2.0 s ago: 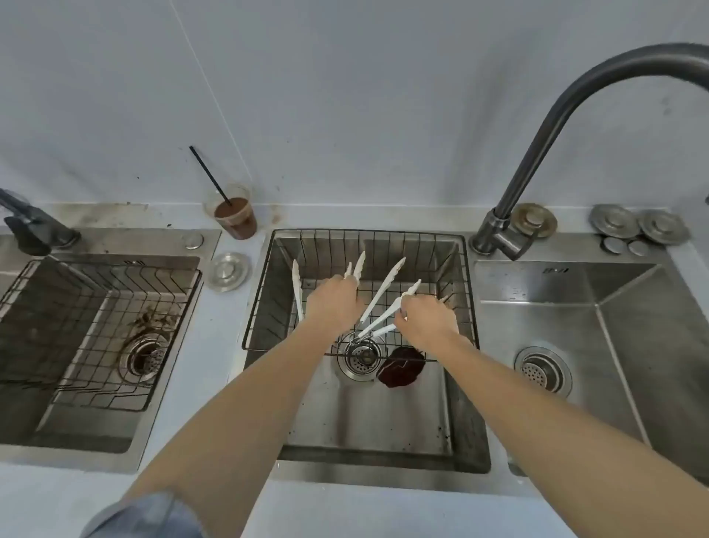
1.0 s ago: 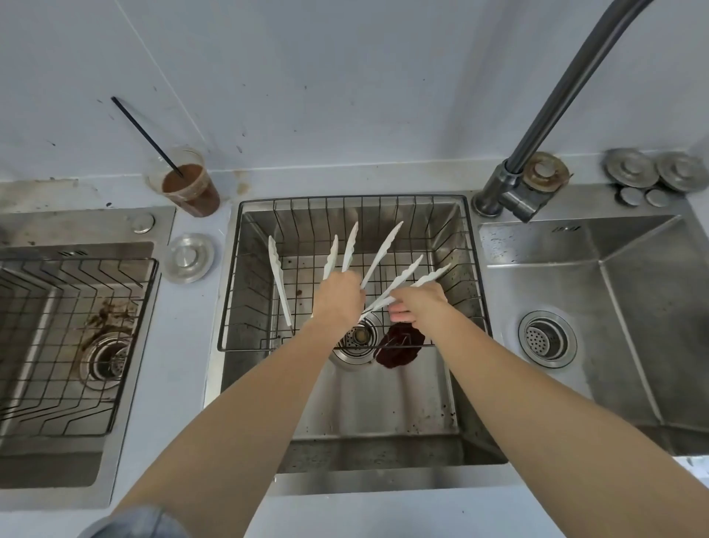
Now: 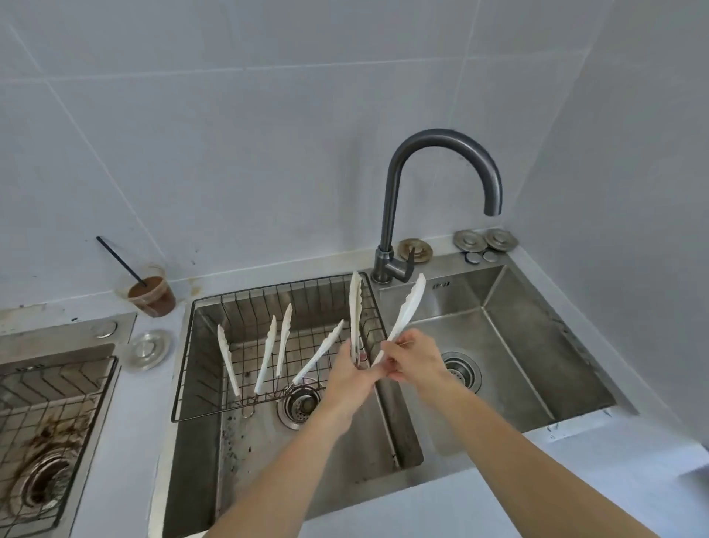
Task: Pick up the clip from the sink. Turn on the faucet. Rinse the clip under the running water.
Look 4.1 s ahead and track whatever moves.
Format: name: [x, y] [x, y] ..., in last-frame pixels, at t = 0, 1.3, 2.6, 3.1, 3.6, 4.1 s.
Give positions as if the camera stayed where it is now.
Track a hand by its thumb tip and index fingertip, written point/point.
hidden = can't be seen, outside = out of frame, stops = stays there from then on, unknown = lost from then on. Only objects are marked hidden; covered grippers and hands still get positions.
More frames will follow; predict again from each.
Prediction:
white tongs (clip): [377, 331] [408, 335] [434, 325] [471, 302] [479, 305] [476, 306]
left hand: [397, 359]/[375, 345] [416, 353]/[391, 358] [442, 344]/[410, 347] [482, 319]/[466, 319] [459, 315]/[470, 317] [455, 303]/[467, 312]
right hand: [382, 344]/[390, 345] [407, 257]/[404, 259] [468, 307]/[462, 317] [474, 313]/[473, 318] [486, 311]/[488, 317] [482, 313]/[484, 326]

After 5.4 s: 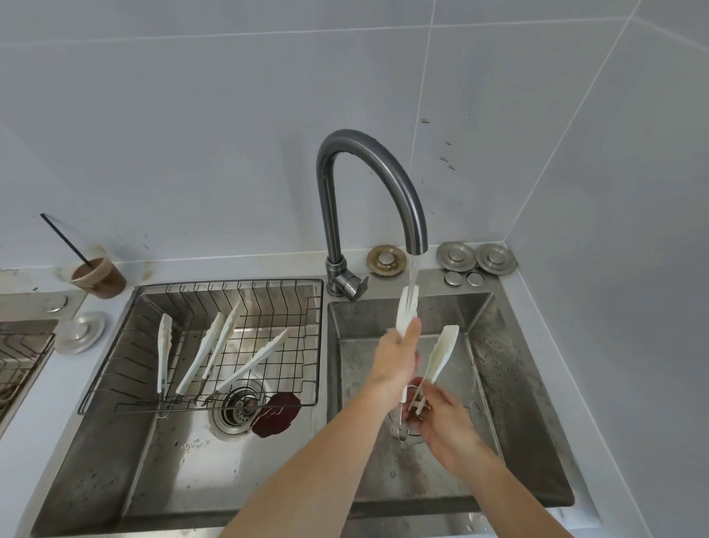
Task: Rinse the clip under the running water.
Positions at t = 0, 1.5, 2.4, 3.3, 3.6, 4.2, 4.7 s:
white tongs (clip): [419, 364] [387, 342] [384, 370] [398, 368] [421, 360] [394, 359] [413, 343]
left hand: [416, 318]/[415, 346] [352, 296]/[381, 329] [340, 331]/[366, 345] [380, 340]/[395, 355] [408, 319]/[422, 349] [389, 337]/[399, 337] [400, 335]/[397, 352]
right hand: [421, 382]/[404, 383] [397, 330]/[387, 345] [393, 338]/[387, 347] [404, 308]/[388, 344] [425, 312]/[419, 322] [389, 306]/[385, 326] [400, 324]/[399, 332]

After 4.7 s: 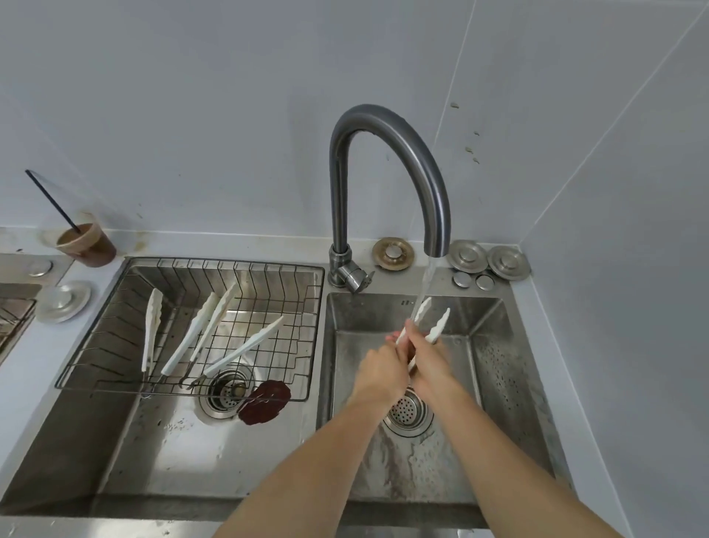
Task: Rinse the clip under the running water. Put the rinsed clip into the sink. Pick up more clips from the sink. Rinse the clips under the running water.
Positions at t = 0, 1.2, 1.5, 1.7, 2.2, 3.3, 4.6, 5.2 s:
white tongs (clip): [414, 345] [376, 432] [375, 436] [378, 438] [380, 453] stops
white tongs (clip): [227, 337] [227, 337] [227, 337] [227, 337] [227, 337] [233, 335] [351, 368] [420, 365]
left hand: [402, 336]/[396, 352] [356, 426]/[350, 434] [359, 427]/[348, 438] [359, 411]/[353, 428] [322, 362]/[317, 355] [204, 343]/[205, 334] [324, 376]/[337, 374] [396, 363]/[408, 368]
right hand: [403, 324]/[401, 332] [390, 431]/[390, 435] [386, 429]/[392, 439] [392, 419]/[397, 430] [355, 360]/[359, 352] [232, 348]/[251, 358] [366, 367]/[365, 372] [434, 369]/[434, 370]

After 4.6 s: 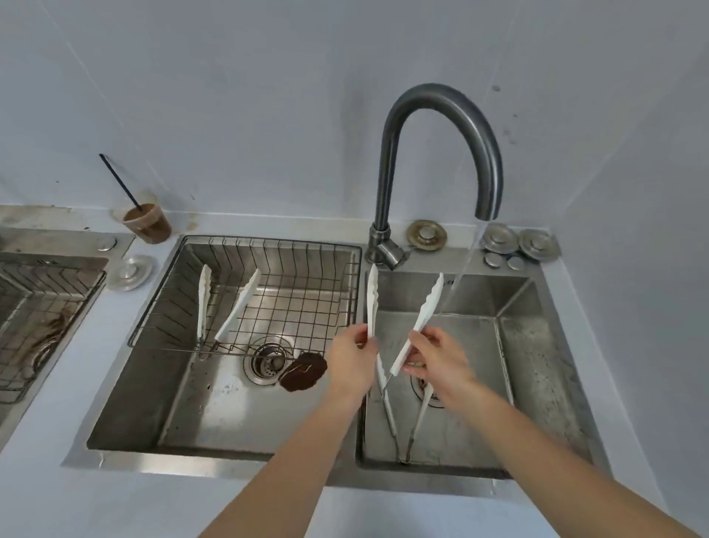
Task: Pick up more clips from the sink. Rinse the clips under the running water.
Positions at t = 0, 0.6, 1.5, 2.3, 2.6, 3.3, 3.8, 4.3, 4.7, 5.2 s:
white tongs (clip): [393, 332] [452, 335] [458, 339] [464, 348] [465, 348] [459, 345] [468, 349] [468, 354] [470, 340] [470, 337]
left hand: [369, 338]/[381, 337] [432, 333]/[443, 338] [448, 295]/[444, 333] [453, 299]/[455, 325] [466, 279]/[460, 329] [453, 285]/[450, 311] [449, 288]/[450, 292] [459, 286]/[464, 310] [474, 270]/[478, 301] [461, 258]/[453, 295]
right hand: [408, 331]/[407, 335] [469, 337]/[469, 338] [469, 344]/[470, 348] [477, 363]/[471, 357] [473, 362]/[468, 356] [471, 360]/[458, 354] [478, 372]/[472, 371] [461, 381]/[468, 374] [462, 362]/[467, 358] [469, 353]/[468, 364]

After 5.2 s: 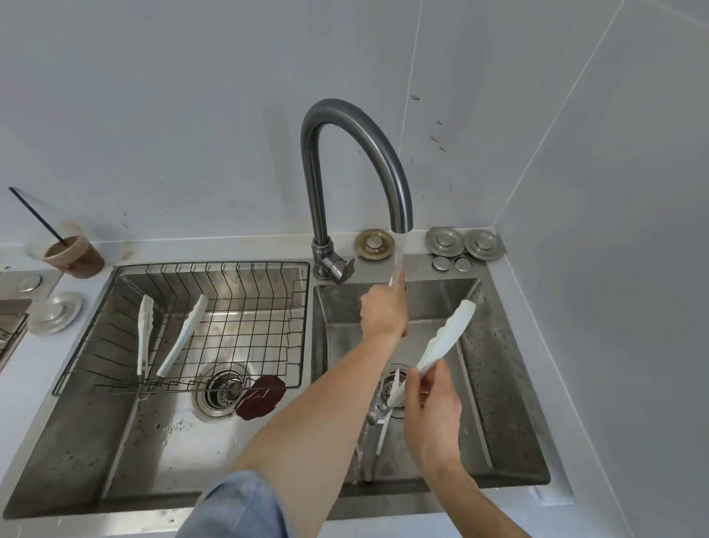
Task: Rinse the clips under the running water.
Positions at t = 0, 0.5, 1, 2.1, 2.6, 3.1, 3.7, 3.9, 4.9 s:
white tongs (clip): [415, 347] [402, 347] [372, 325] [359, 344] [373, 345] [381, 350] [397, 347] [404, 335] [386, 376]
left hand: [400, 268]/[399, 304] [399, 306]/[394, 300] [367, 290]/[363, 290] [354, 317]/[355, 322] [340, 303]/[358, 314] [357, 313]/[382, 333] [409, 308]/[400, 279] [401, 288]/[405, 282] [352, 332]/[350, 336]
right hand: [411, 366]/[411, 377] [419, 355]/[405, 364] [380, 335]/[370, 339] [372, 310]/[355, 335] [388, 298]/[371, 320] [370, 316]/[375, 324] [411, 284]/[395, 283] [408, 289]/[402, 277] [411, 335]/[409, 328]

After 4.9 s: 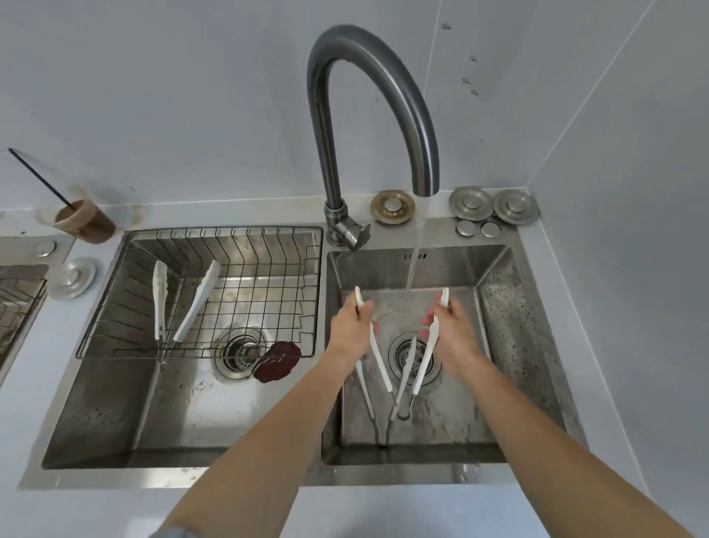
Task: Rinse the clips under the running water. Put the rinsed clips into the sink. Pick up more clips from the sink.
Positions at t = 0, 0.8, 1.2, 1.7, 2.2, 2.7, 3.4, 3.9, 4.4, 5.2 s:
white tongs (clip): [402, 347] [397, 385] [397, 387] [391, 389] stops
white tongs (clip): [177, 303] [177, 303] [177, 303] [177, 303] [177, 303] [174, 303] [166, 284] [275, 299] [422, 321] [421, 307]
left hand: [367, 301]/[366, 304] [378, 348]/[373, 351] [374, 348]/[370, 356] [331, 305]/[328, 308] [163, 307]/[164, 299] [156, 302]/[152, 299] [133, 279]/[143, 277] [253, 304]/[255, 289] [398, 323]/[405, 308] [409, 273]/[405, 314]
right hand: [430, 305]/[429, 298] [417, 348]/[420, 362] [426, 354]/[429, 363] [347, 298]/[353, 298] [209, 297]/[220, 293] [182, 298]/[205, 307] [181, 290]/[184, 288] [294, 307]/[294, 298] [436, 335]/[437, 329] [417, 324]/[426, 327]

